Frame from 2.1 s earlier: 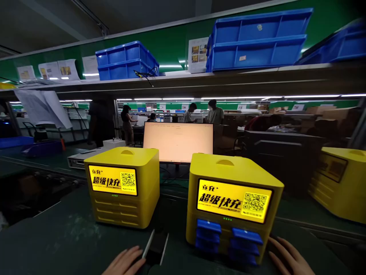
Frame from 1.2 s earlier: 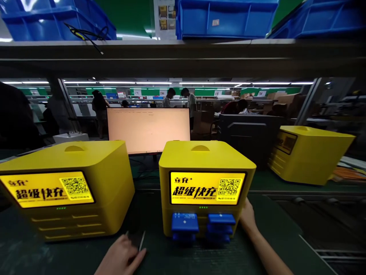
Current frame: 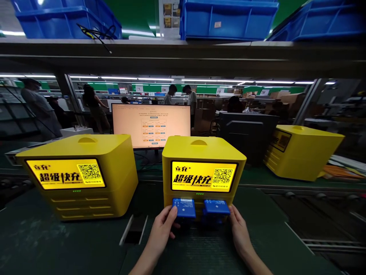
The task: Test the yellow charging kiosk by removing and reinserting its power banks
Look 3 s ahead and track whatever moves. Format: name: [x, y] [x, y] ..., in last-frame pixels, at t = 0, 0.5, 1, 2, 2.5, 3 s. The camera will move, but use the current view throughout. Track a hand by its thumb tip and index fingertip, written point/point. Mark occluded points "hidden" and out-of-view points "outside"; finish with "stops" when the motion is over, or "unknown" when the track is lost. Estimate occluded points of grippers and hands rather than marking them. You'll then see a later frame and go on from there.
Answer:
blue power bank: hidden hidden hidden [186, 255] [51, 256] [52, 246]
left hand: [176, 208]/[179, 210] [179, 218]/[176, 218] [178, 216]/[180, 217] outside/[170, 274] outside [11, 269]/outside

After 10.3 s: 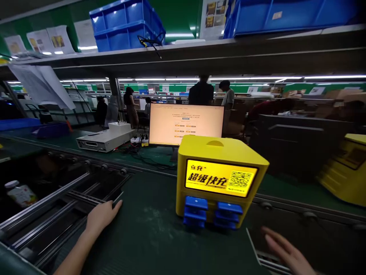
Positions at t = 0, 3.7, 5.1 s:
yellow charging kiosk: [218, 182] [218, 182] [233, 181]
green conveyor pallet: [172, 225] [250, 253] [250, 253]
left hand: [122, 202]/[114, 207] [180, 147]/[179, 146] [196, 180]/[196, 168]

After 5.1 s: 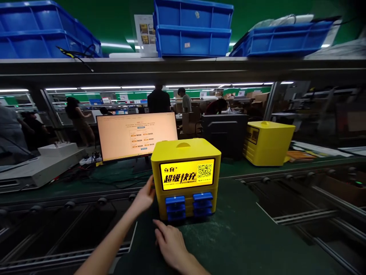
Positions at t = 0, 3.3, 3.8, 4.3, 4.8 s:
left hand: [153, 190]/[154, 177] [162, 231]/[162, 213] [161, 228]/[163, 216] [164, 232]/[163, 216] [168, 220]/[156, 203]

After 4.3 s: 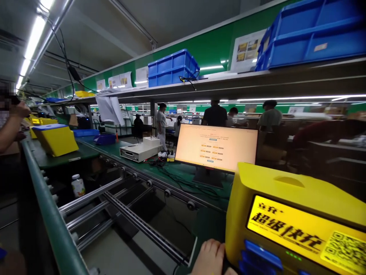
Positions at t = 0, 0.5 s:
left hand: [228, 267]/[226, 245] [241, 260]/[225, 225]

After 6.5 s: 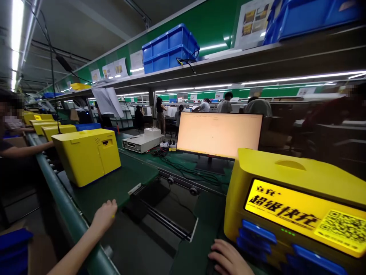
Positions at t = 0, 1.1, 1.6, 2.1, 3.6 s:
yellow charging kiosk: [89, 156] [122, 174] [122, 178] [131, 184] [144, 192]
green conveyor pallet: [106, 183] [138, 216] [139, 229] stops
small black USB dongle: hidden hidden [224, 268] [209, 227] [199, 184]
left hand: [109, 213]/[114, 202] [204, 233]/[203, 231] [158, 157]/[156, 150] [129, 144]/[129, 142] [148, 154]/[153, 150]
right hand: [216, 265]/[209, 257] [208, 242]/[203, 242] [212, 245]/[211, 251] [195, 216]/[195, 223] [194, 186]/[191, 179]

